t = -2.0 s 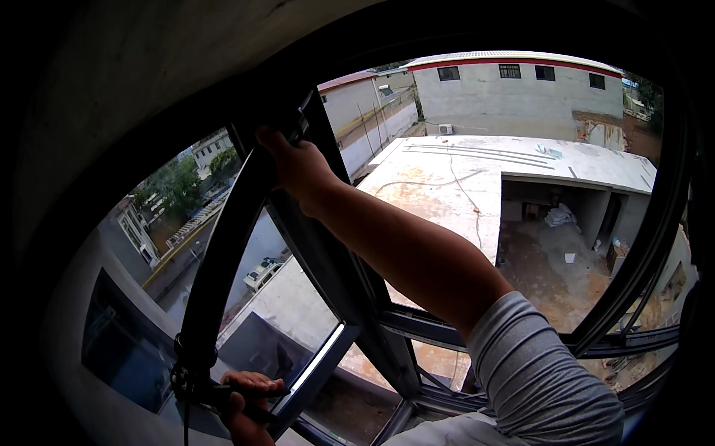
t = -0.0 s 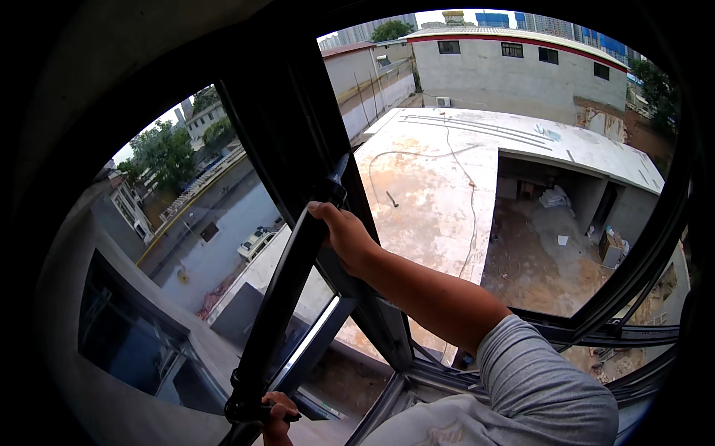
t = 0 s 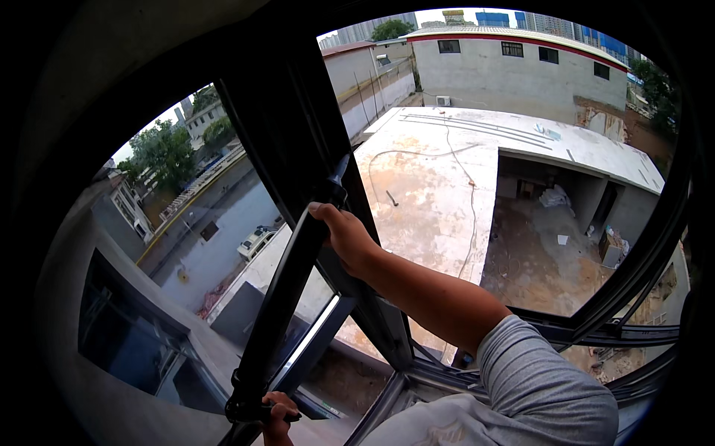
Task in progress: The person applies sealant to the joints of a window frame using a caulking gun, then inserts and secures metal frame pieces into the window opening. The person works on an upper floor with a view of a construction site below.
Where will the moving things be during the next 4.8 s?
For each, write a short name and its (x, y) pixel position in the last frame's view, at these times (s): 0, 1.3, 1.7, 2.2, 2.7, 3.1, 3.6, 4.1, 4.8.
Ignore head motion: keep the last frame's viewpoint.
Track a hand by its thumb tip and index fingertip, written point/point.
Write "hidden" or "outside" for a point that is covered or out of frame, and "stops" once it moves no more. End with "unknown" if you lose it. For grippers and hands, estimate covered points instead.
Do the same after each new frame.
black caulking gun: (281, 301) (291, 314) (298, 319) (302, 322) (295, 313) (285, 305) (300, 311) (301, 312) (306, 315)
left hand: (283, 407)/(284, 410) (283, 395)/(289, 402) (287, 394)/(287, 400) (288, 398)/(284, 400) (276, 400)/(269, 384) (217, 401)/(245, 389) (274, 414)/(265, 392) (285, 409)/(283, 387) (299, 412)/(292, 393)
right hand: (311, 205)/(302, 219) (326, 242)/(322, 252) (330, 249)/(325, 257) (335, 258)/(328, 267) (334, 247)/(326, 257) (337, 238)/(323, 248) (343, 242)/(330, 251) (343, 242)/(331, 253) (339, 241)/(334, 258)

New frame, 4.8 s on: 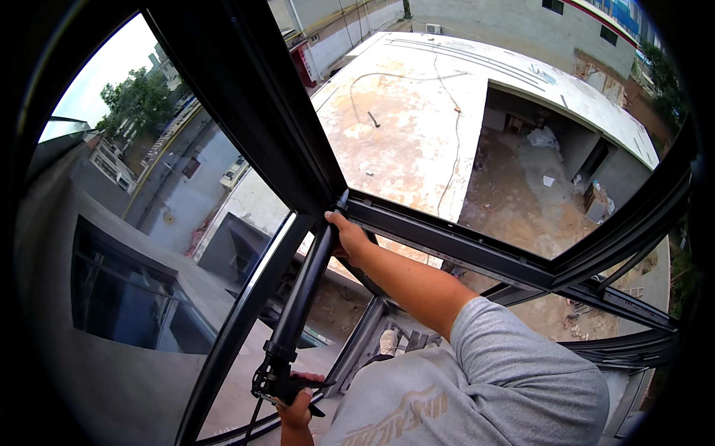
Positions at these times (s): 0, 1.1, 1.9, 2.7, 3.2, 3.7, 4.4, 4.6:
black caulking gun: (302, 299) (329, 311) (373, 324) (394, 333) (398, 333) (415, 332) (421, 329) (425, 328)
left hand: (308, 391)/(299, 375) (315, 405)/(312, 403) (339, 420)/(333, 419) (346, 423)/(344, 418) (345, 422)/(345, 413) (349, 416)/(350, 406) (344, 414)/(344, 409) (340, 412)/(340, 404)
right hand: (328, 215)/(324, 231) (368, 231)/(361, 245) (414, 253)/(405, 262) (444, 260)/(431, 269) (449, 262)/(437, 267) (472, 266)/(460, 270) (482, 267)/(469, 269) (489, 267)/(476, 270)

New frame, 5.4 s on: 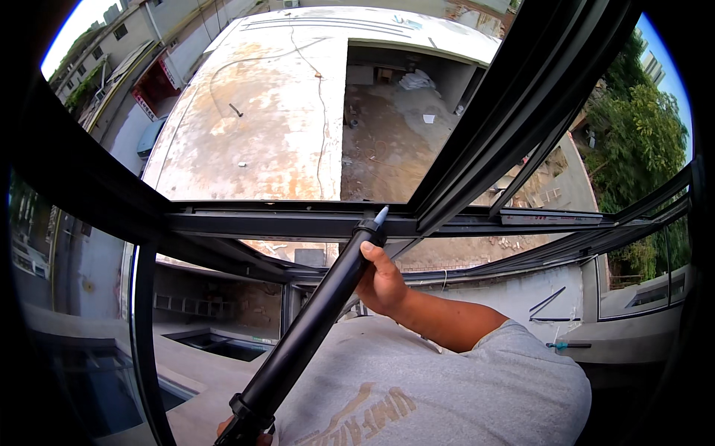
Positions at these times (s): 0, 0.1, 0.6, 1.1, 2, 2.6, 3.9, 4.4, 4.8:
black caulking gun: (307, 331) (309, 331) (317, 328) (322, 326) (309, 320) (203, 253) (263, 185) (85, 153) hidden
left hand: (266, 433)/(256, 425) (264, 433)/(256, 426) (266, 429)/(257, 419) (269, 426)/(260, 413) (208, 433)/(214, 411) (176, 396)/(166, 372) (190, 121)/(224, 116) unknown
right hand: (365, 245)/(351, 250) (369, 245)/(355, 250) (381, 244)/(368, 248) (388, 242)/(375, 246) (396, 232)/(379, 236) (213, 317)/(199, 272) (432, 404)/(373, 297) (335, 436)/(331, 381) outside/(194, 396)

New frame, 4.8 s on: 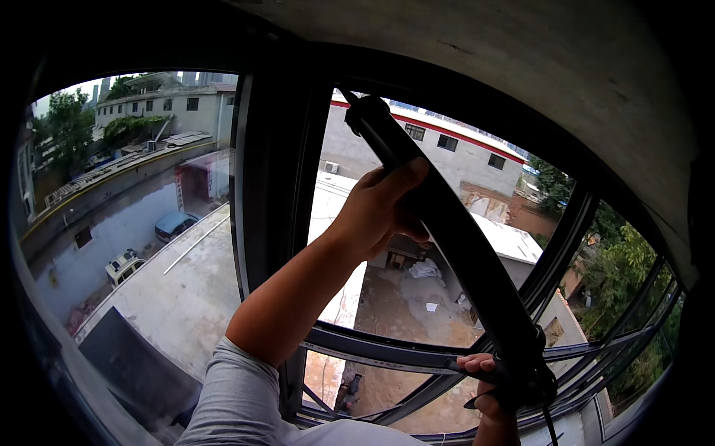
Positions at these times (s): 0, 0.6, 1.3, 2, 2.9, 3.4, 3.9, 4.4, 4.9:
black caulking gun: (463, 245) (456, 233) (468, 243) (521, 273) (560, 303) (579, 315) (597, 318) (614, 313) (613, 322)
left hand: (419, 163)/(431, 184) (402, 146)/(420, 173) (415, 150)/(430, 174) (509, 203)/(506, 221) (560, 231)/(553, 248) (583, 241)/(580, 262) (599, 247)/(597, 268) (605, 235)/(609, 256) (605, 238)/(608, 255)
right hand: (481, 403)/(489, 360) (470, 386)/(476, 354) (472, 397)/(486, 372) (502, 422)/(499, 421) (510, 435)/(522, 419) (520, 435)/(529, 422) (540, 429)/(551, 418) outside/(571, 431) (557, 442)/(589, 420)

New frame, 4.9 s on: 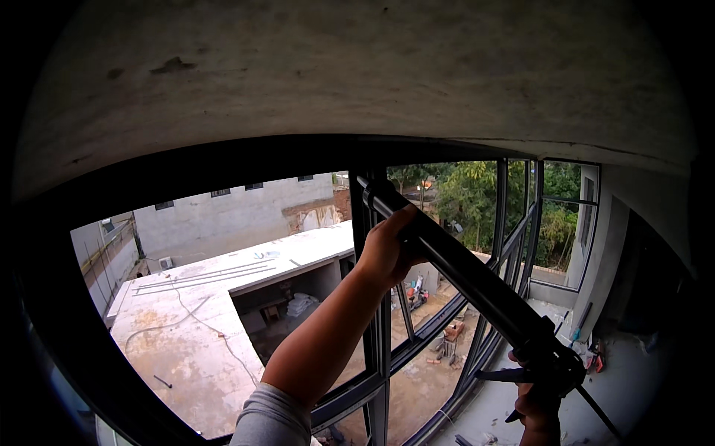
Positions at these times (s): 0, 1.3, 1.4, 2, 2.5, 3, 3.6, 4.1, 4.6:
black caulking gun: (471, 277) (460, 269) (459, 270) (464, 294) (454, 345) (443, 342) (447, 357) (448, 368) (447, 372)
left hand: (405, 208)/(421, 218) (402, 212)/(415, 220) (402, 212)/(415, 220) (405, 243)/(415, 249) (406, 300)/(407, 299) (407, 304)/(406, 304) (411, 323)/(408, 325) (412, 341)/(409, 343) (409, 349)/(407, 352)
right hand: (513, 399)/(529, 353) (515, 385)/(512, 353) (514, 385)/(511, 353) (516, 403)/(515, 390) (500, 430)/(504, 426) (496, 416)/(497, 419) (500, 418)/(501, 415) (505, 416)/(506, 417) (507, 417)/(507, 412)

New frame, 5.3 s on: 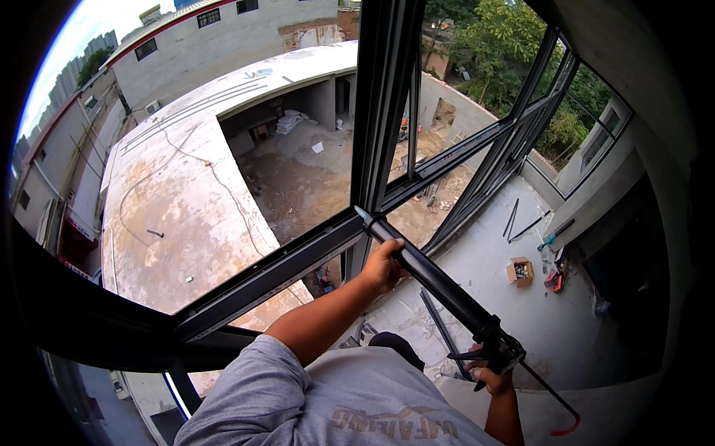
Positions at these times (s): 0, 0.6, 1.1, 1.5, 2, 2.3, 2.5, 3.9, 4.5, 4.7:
black caulking gun: (442, 287) (445, 284) (441, 281) (440, 277) (436, 279) (434, 277) (462, 274) (423, 265) (403, 262) (398, 259)
left hand: (399, 241)/(409, 245) (397, 235)/(404, 240) (396, 232)/(404, 236) (396, 230)/(405, 234) (395, 226)/(411, 230) (399, 224)/(414, 229) (425, 228)/(441, 231) (443, 245)/(422, 228) (326, 335)/(318, 334) (315, 374)/(310, 377)
right hand: (477, 374)/(478, 346) (484, 374)/(484, 351) (480, 371)/(485, 348) (480, 369)/(484, 346) (472, 382)/(473, 350) (483, 384)/(472, 350) (518, 381)/(507, 347) (419, 291)/(424, 278) (408, 260)/(419, 257) (403, 258)/(415, 256)

